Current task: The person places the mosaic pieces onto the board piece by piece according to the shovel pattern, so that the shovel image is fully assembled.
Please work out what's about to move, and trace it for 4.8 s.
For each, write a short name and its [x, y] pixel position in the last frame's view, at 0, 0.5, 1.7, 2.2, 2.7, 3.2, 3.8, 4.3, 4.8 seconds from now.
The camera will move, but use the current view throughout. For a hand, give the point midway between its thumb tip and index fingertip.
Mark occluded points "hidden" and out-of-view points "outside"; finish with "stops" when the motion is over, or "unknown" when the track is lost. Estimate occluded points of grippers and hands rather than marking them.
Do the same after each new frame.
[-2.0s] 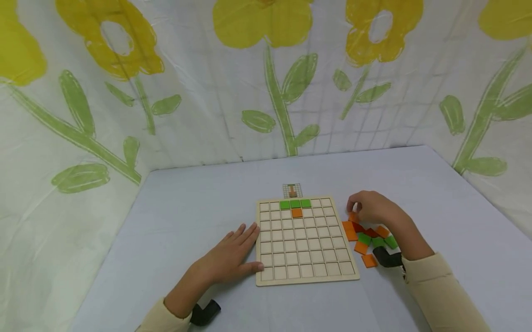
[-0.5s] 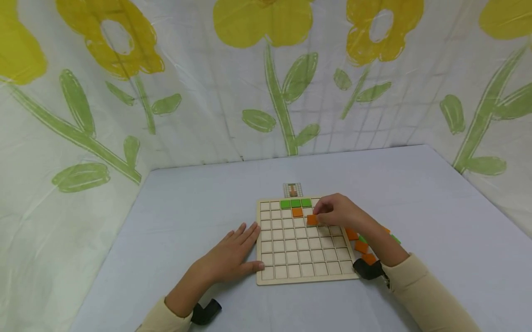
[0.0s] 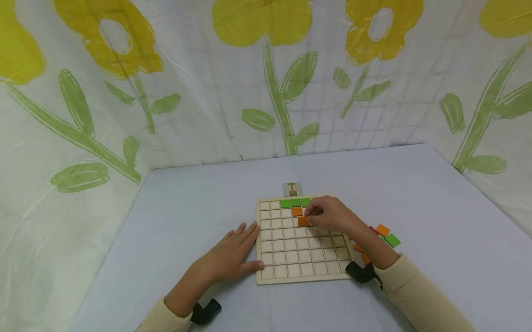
right hand: [304, 219] [302, 219] [300, 220] [299, 219] [299, 221] [300, 224] [339, 218] [349, 226] [348, 221]

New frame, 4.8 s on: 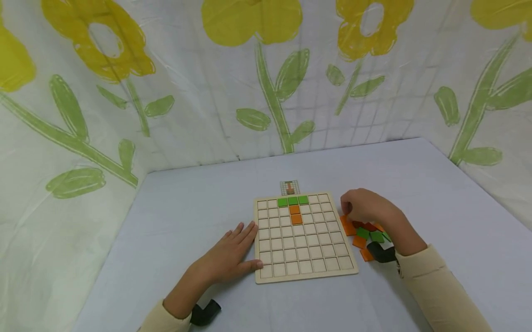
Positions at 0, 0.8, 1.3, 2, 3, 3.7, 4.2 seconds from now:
orange square tile: [346, 220] [341, 218] [328, 222] [306, 228] [298, 229] stops
right hand: [345, 218] [340, 214] [327, 219] [305, 226] [300, 226] [347, 230] [346, 234]

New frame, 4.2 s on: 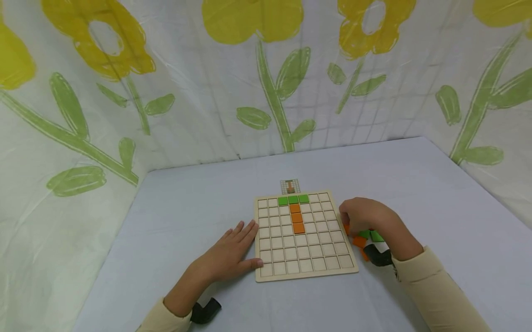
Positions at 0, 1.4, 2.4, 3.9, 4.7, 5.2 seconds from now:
orange square tile: [348, 230] [349, 227] [315, 231] [288, 241] stops
right hand: [347, 233] [348, 225] [313, 229] [286, 239] [324, 225] [374, 224]

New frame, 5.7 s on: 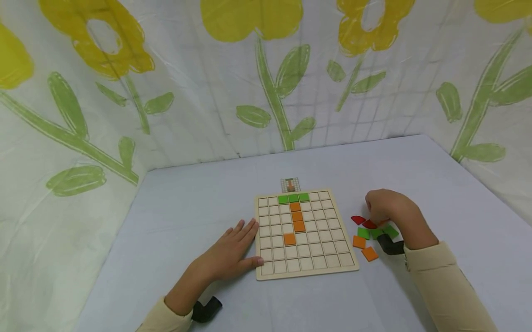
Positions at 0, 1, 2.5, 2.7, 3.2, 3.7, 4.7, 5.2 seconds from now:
orange square tile: [382, 223] hidden [302, 234] stops
right hand: [372, 219] [353, 217] [298, 237] [298, 240] [297, 242] [299, 251] [334, 259] [361, 256]

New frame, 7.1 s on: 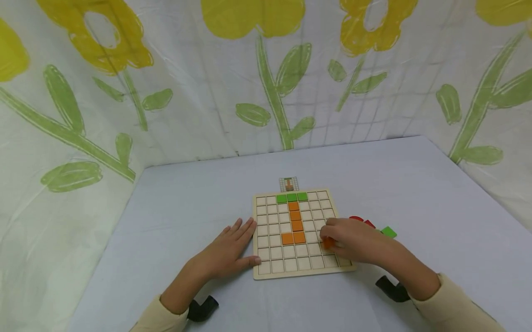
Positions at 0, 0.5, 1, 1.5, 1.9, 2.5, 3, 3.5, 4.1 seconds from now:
orange square tile: [329, 243] [311, 238] stops
orange square tile: [356, 242] [356, 242] [356, 242] [356, 242] [358, 251] [355, 236] [350, 230] stops
green square tile: [361, 233] [361, 233] [361, 233] [361, 233] [357, 229] [351, 223] [348, 221] stops
right hand: [325, 248] [307, 243] [320, 239] [360, 232] [352, 243] [346, 230] stops

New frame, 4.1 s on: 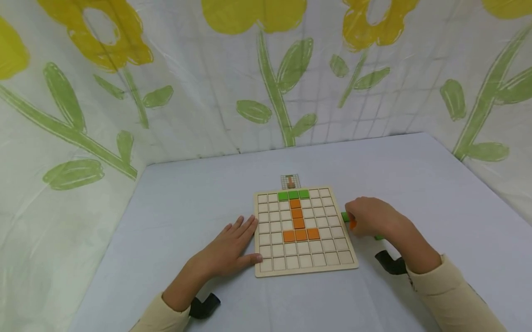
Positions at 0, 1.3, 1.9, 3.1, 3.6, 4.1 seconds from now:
orange square tile: [353, 224] [314, 243] [305, 245] stops
right hand: [351, 228] [309, 248] [299, 250] [323, 243] unknown

